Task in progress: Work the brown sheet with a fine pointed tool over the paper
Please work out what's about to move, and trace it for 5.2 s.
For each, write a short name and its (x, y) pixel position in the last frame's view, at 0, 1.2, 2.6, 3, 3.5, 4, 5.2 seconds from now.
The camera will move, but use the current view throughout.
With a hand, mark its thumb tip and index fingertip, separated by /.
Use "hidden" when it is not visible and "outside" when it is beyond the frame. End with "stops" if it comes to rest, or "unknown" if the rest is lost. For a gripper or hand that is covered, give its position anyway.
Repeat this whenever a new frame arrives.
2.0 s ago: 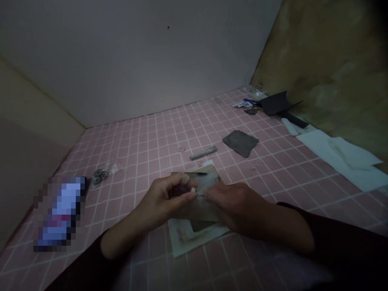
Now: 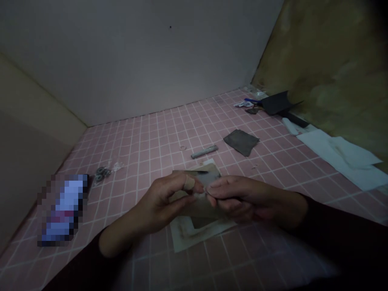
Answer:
small pale workpiece: (201, 194) (196, 186) (199, 192) (199, 191) (196, 189) (199, 194) (195, 187)
thin pointed tool with dark handle: (213, 195) (203, 194) (209, 196) (210, 195) (205, 196) (213, 195) (205, 194)
left hand: (195, 198)/(201, 197) (195, 191)/(197, 185) (196, 196)/(198, 189) (196, 195)/(195, 189) (196, 194)/(195, 187) (196, 199)/(199, 195) (197, 192)/(196, 183)
right hand: (210, 194)/(214, 205) (210, 204)/(209, 212) (206, 200)/(215, 214) (207, 194)/(213, 207) (206, 204)/(214, 214) (211, 194)/(215, 205) (206, 202)/(215, 213)

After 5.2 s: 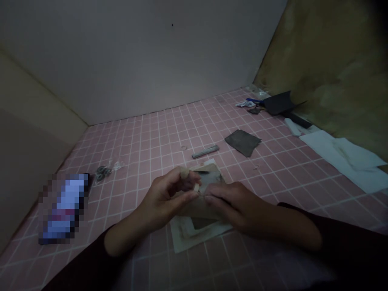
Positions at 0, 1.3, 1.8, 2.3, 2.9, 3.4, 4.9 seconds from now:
left hand: (197, 193)/(197, 184) (200, 200)/(202, 191) (200, 194)/(200, 185) (199, 195)/(200, 185) (200, 199)/(201, 193) (198, 196)/(197, 188) (198, 199)/(201, 184)
right hand: (207, 203)/(216, 214) (210, 190)/(217, 209) (215, 204)/(206, 203) (217, 203)/(210, 201) (209, 203)/(213, 211) (208, 203)/(216, 215) (206, 201)/(214, 216)

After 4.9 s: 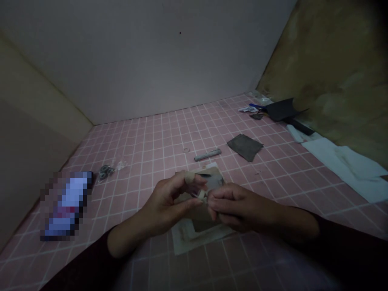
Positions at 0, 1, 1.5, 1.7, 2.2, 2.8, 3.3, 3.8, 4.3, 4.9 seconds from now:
thin pointed tool with dark handle: (211, 199) (209, 198) (216, 202) (211, 198) (217, 200) (214, 200) (210, 197) (217, 201) (208, 198) (217, 205)
left hand: (201, 201)/(204, 187) (202, 199)/(203, 188) (198, 197)/(202, 193) (200, 198)/(201, 192) (199, 201)/(203, 198) (201, 200)/(201, 193) (201, 198)/(202, 189) (198, 202)/(204, 192) (201, 196)/(200, 188) (199, 201)/(205, 189)
right hand: (209, 204)/(216, 220) (210, 203)/(219, 216) (213, 200)/(222, 212) (209, 206)/(220, 218) (215, 199)/(223, 209) (211, 199)/(219, 213) (208, 206)/(218, 218) (214, 199)/(224, 212) (214, 208)/(218, 216) (212, 202)/(220, 216)

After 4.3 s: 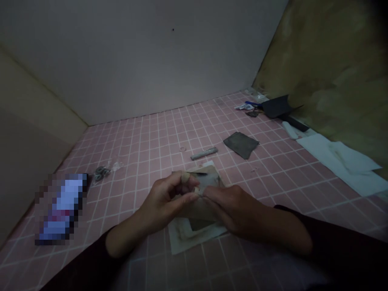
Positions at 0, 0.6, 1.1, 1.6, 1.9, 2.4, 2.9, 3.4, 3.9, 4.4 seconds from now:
thin pointed tool with dark handle: (204, 196) (212, 204) (210, 201) (206, 198) (207, 198) (208, 201) (212, 200) (205, 197) (213, 199) (203, 196)
right hand: (209, 207)/(213, 214) (207, 201)/(215, 215) (206, 198)/(214, 211) (206, 206)/(216, 218) (206, 204)/(215, 216) (205, 203)/(215, 219) (207, 196)/(218, 207) (208, 205)/(213, 214) (208, 196)/(218, 207) (209, 205)/(212, 214)

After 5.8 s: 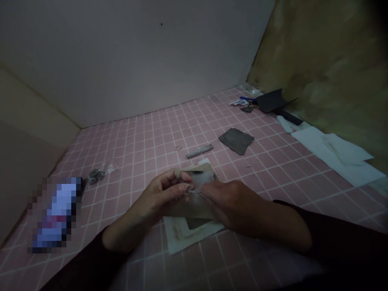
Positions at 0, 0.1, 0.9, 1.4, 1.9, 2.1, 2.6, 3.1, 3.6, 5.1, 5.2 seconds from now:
small pale workpiece: (189, 188) (189, 187) (194, 194) (192, 191) (194, 194) (191, 189) (194, 194) stops
thin pointed tool with dark handle: (198, 192) (198, 192) (207, 197) (202, 194) (204, 196) (198, 195) (208, 199) (204, 196) (202, 197) (207, 201) (206, 205)
left hand: (189, 186)/(188, 182) (191, 188)/(190, 184) (192, 199)/(196, 189) (191, 196)/(192, 185) (189, 198)/(194, 187) (191, 194)/(193, 182) (190, 201)/(197, 190) (190, 197)/(193, 183) (190, 198)/(193, 186) stops
right hand: (212, 202)/(196, 199) (211, 201)/(193, 195) (204, 194)/(209, 207) (202, 199)/(209, 212) (201, 200)/(208, 216) (204, 203)/(208, 213) (204, 197)/(212, 208) (200, 197)/(209, 212) (200, 202)/(210, 217) (203, 198)/(214, 210) (200, 199)/(210, 214)

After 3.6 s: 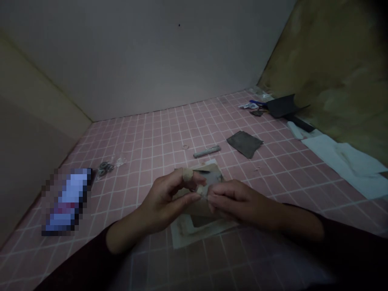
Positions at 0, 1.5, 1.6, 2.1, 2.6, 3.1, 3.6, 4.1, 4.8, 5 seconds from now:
thin pointed tool with dark handle: (210, 196) (216, 200) (214, 203) (216, 197) (208, 195) (217, 197) (208, 194) (215, 203) (206, 193) (206, 193)
right hand: (208, 200)/(217, 215) (211, 196)/(223, 208) (209, 197)/(218, 212) (211, 191)/(220, 204) (210, 201)/(220, 213) (213, 194)/(224, 205) (210, 203)/(217, 213) (209, 195)/(220, 212) (214, 203)/(213, 209) (212, 200)/(214, 208)

